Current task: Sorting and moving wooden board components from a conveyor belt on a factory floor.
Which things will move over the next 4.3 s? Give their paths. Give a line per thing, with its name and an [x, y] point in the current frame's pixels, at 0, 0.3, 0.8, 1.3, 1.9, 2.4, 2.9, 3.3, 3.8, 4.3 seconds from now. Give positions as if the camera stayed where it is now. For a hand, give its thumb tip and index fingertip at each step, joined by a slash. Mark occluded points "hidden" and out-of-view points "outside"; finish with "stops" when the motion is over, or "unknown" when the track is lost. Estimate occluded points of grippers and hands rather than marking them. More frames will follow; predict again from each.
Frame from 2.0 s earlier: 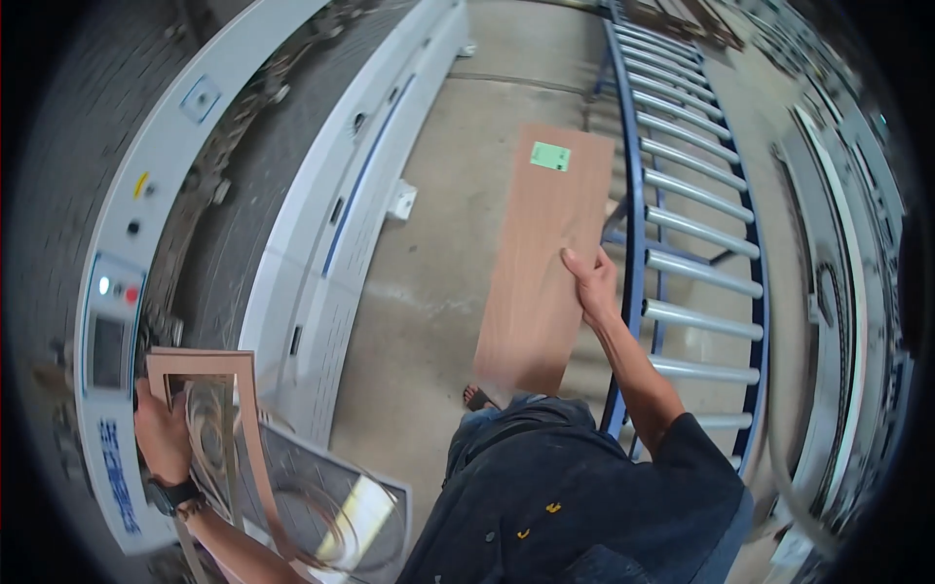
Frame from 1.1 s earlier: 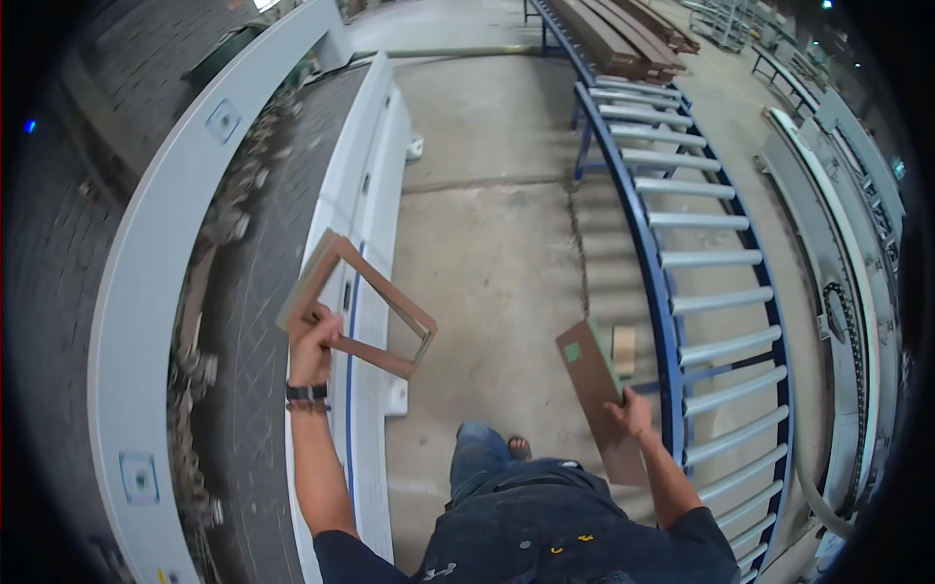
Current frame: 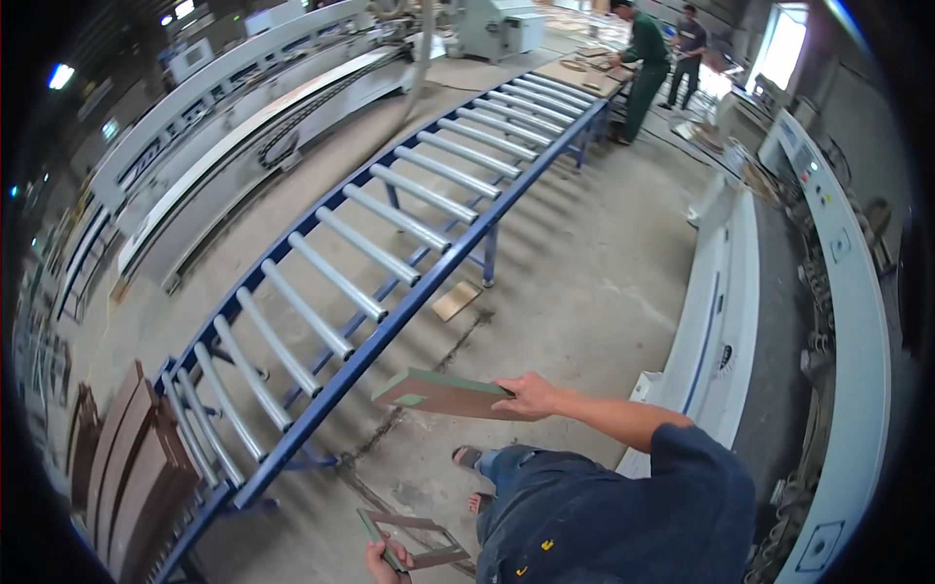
stack of thin wooden frames: [412, 542] [453, 448] [591, 138] [568, 64] [575, 38] [573, 41] [568, 59] [563, 66] [551, 71] [553, 69]
wooden board with green label: [456, 396] [560, 351] [660, 298] [648, 280] [642, 187] [642, 126] [659, 125] [665, 122] [651, 104] [646, 103]
left hand: [384, 540]/[399, 535] [448, 442]/[457, 449] [594, 171]/[583, 182] [577, 84]/[569, 84] [583, 50]/[580, 49] [583, 55]/[582, 54] [578, 73]/[576, 70] [579, 81]/[576, 79] stops
right hand: [500, 410]/[497, 391] [581, 375]/[586, 359] [665, 308]/[672, 303] [653, 287]/[660, 290] [646, 194]/[652, 198] [644, 127]/[649, 130] [659, 126]/[664, 129] [665, 123]/[670, 125] [655, 104]/[658, 106] [653, 102]/[654, 105]

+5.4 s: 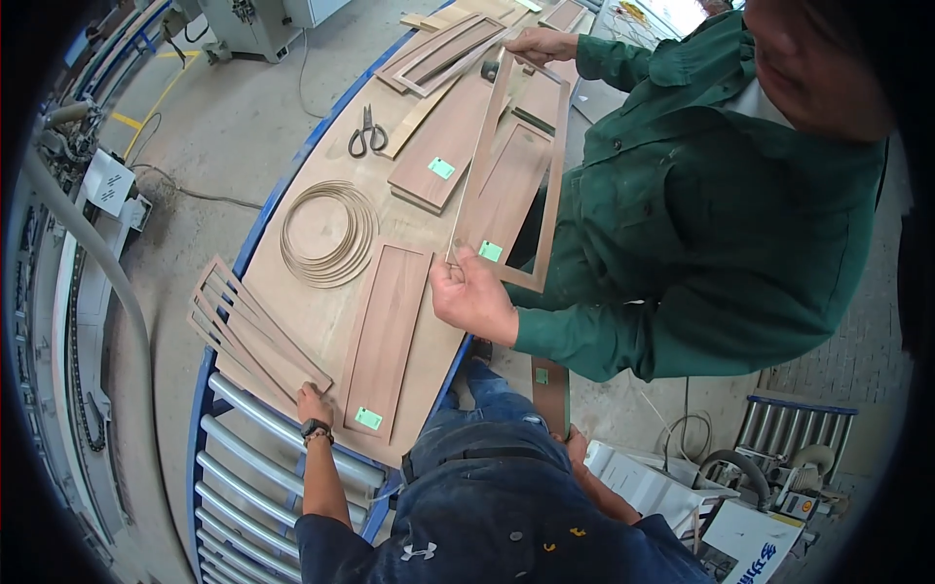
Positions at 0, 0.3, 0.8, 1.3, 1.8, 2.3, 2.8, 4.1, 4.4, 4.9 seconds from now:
wooden board with green label: [551, 397] [551, 402] [549, 408] [551, 409] [549, 416] [553, 414] [552, 394] stops

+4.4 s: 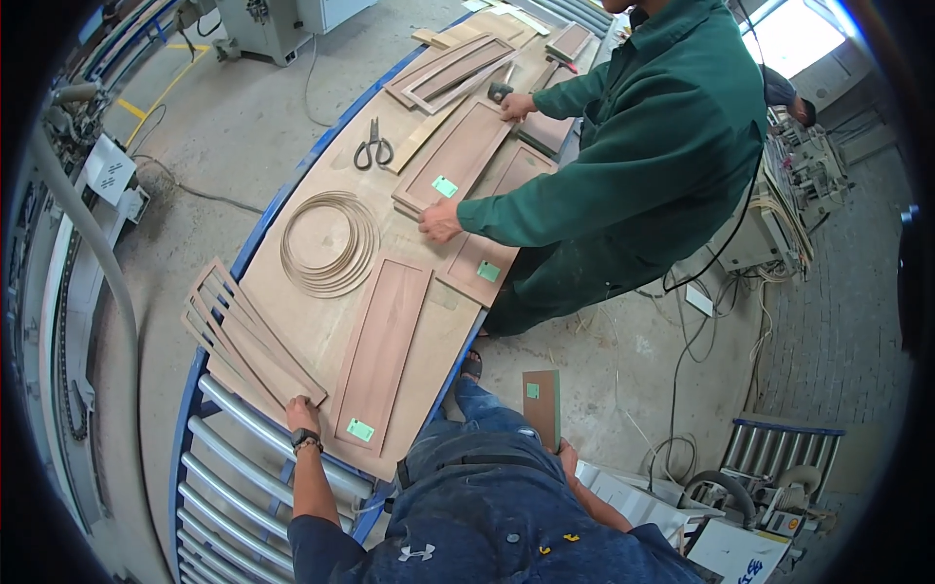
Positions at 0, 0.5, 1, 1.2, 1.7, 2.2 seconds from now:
stack of thin wooden frames: [250, 336] [251, 331] [250, 337] [249, 335] [253, 329] [186, 340]
wooden board with green label: [542, 409] [543, 411] [547, 409] [545, 406] [555, 409] [503, 351]
left hand: [310, 406]/[307, 402] [313, 401]/[310, 396] [315, 398]/[306, 389] [316, 393]/[303, 391] [321, 380]/[308, 382] [250, 383]/[256, 393]
right hand: [546, 448]/[552, 444] [547, 451]/[554, 446] [549, 447]/[553, 441] [553, 445]/[556, 438] [560, 448]/[564, 444] [534, 366]/[538, 340]

